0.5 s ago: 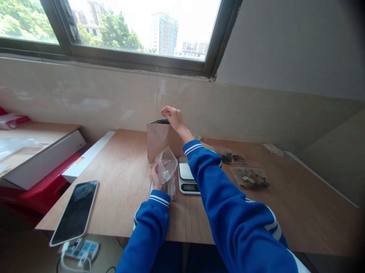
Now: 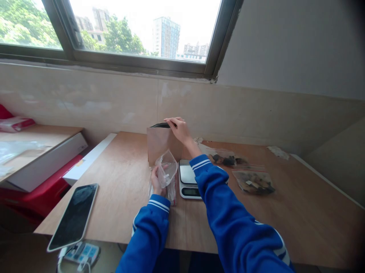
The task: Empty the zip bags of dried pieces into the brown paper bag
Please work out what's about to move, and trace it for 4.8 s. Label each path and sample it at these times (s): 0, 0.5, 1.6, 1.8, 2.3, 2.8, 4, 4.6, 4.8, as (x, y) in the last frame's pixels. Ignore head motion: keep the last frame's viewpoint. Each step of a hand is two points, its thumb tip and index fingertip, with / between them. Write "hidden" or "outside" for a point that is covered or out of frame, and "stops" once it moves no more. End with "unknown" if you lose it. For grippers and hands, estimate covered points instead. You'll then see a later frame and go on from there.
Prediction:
clear zip bag: (167, 169) (174, 174) (167, 179) (168, 181) (163, 184) (161, 183) (165, 189) stops
clear zip bag with red seal: (221, 158) (221, 158) (221, 158) (221, 158) (224, 159) (223, 161) (189, 192) (190, 194) (202, 200)
left hand: (160, 165)/(164, 164) (162, 166)/(166, 167) (156, 172)/(156, 169) (162, 173)/(160, 164) (176, 181)/(175, 175) (158, 174)/(156, 173) (192, 193)/(196, 194) (192, 198)/(189, 206) (184, 194)/(180, 204)
right hand: (166, 121)/(163, 122) (182, 159)/(182, 157) (204, 198)/(200, 195) (221, 198)/(216, 195) (216, 164)/(216, 157) (216, 162)/(218, 158) (196, 201)/(190, 195) (206, 198)/(195, 195) (223, 196)/(208, 193)

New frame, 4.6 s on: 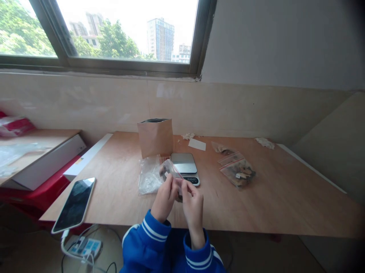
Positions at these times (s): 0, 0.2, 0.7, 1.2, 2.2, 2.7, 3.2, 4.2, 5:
clear zip bag with red seal: (173, 177) (183, 182) (176, 180) (182, 183) (188, 181) (191, 182) (194, 181) (199, 178) (195, 180)
handful of dried pieces: hidden hidden hidden hidden hidden (194, 176) (192, 177) (158, 116) hidden
left hand: (175, 180)/(174, 187) (168, 178)/(165, 187) (165, 166)/(161, 174) (183, 180)/(187, 168) (191, 175)/(193, 172) (194, 172)/(194, 165) (195, 176)/(195, 169) (159, 111)/(160, 108) (167, 119)/(169, 120)
right hand: (187, 180)/(180, 180) (203, 178)/(193, 178) (191, 177)/(176, 172) (191, 178)/(183, 172) (196, 177)/(189, 173) (197, 179)/(190, 175) unknown

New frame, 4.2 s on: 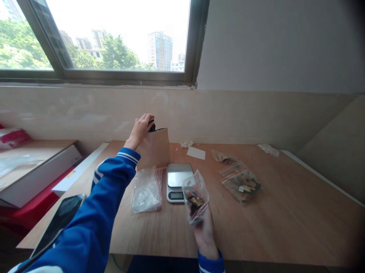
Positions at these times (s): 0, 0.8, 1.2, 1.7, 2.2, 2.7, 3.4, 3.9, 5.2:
handful of dried pieces: hidden hidden hidden hidden hidden hidden (196, 198) (161, 133) hidden
left hand: (153, 120)/(154, 117) (161, 129)/(164, 129) (157, 130)/(159, 126) (194, 178)/(198, 183) (196, 206)/(196, 197) (195, 203)/(194, 201) (197, 204)/(198, 199) (163, 138)/(166, 131) (156, 133)/(156, 131)
right hand: (200, 196)/(194, 187) (196, 194)/(190, 185) (199, 195)/(191, 185) (207, 195)/(194, 191) (207, 195)/(198, 186) (204, 194)/(196, 184) (204, 195)/(194, 187) (205, 193)/(201, 183) (203, 193)/(191, 189)

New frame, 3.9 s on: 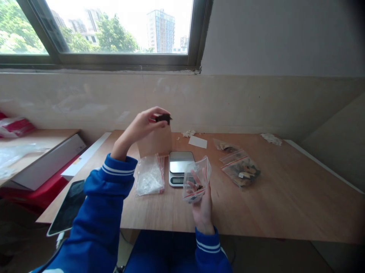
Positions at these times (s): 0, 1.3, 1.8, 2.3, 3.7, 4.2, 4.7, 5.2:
clear zip bag with red seal: (196, 180) (196, 182) (197, 183) (196, 183) (205, 179) (204, 179) (201, 187) (189, 191)
handful of dried pieces: hidden (198, 188) (200, 190) hidden (146, 109) hidden hidden hidden
left hand: (166, 124)/(169, 117) (159, 120)/(159, 118) (165, 124)/(167, 122) unknown
right hand: (207, 178)/(203, 169) (204, 177)/(193, 174) (205, 178)/(194, 173) (207, 178)/(194, 173) (205, 179)/(206, 171) (204, 178)/(204, 170) (198, 182)/(192, 173) (205, 181)/(193, 177)

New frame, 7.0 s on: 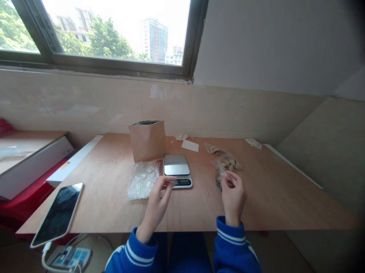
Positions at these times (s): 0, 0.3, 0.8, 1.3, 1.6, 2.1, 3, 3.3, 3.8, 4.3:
clear zip bag with red seal: (224, 177) (174, 184) (166, 182) (161, 181) (161, 184) (162, 180) (181, 169) (178, 171) (165, 165) (151, 162)
left hand: (171, 184)/(176, 181) (178, 181)/(179, 188) (169, 181)/(173, 183) (167, 181)/(169, 191) (164, 181)/(169, 189) (168, 178)/(171, 189) (141, 179)/(138, 180) (140, 180)/(138, 175) (149, 166)/(157, 162) (142, 158)/(151, 154)
right hand: (224, 175)/(226, 172) (182, 189)/(181, 179) (171, 191)/(170, 184) (170, 185)/(165, 182) (167, 184)/(163, 185) (170, 182)/(165, 184) (195, 158)/(195, 164) (192, 159)/(192, 165) (180, 154)/(180, 159) (153, 160)/(150, 158)

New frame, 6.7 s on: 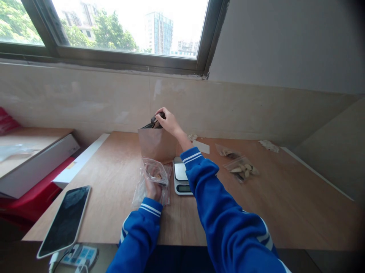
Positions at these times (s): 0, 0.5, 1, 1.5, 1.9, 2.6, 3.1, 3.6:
small bunch of dried pieces: hidden hidden (157, 176) (156, 176) (157, 178) hidden hidden (161, 129)
left hand: (146, 168)/(148, 163) (146, 168)/(149, 163) (146, 167)/(149, 164) (146, 168)/(148, 164) (144, 168)/(148, 162) (151, 165)/(157, 161) (151, 165)/(155, 160) (151, 167)/(155, 166)
right hand: (157, 116)/(156, 116) (153, 119)/(153, 124) (150, 127)/(156, 130) (152, 125)/(160, 128) (158, 147)/(152, 149) (159, 181)/(159, 180) (162, 183)/(162, 181) (162, 129)/(161, 126)

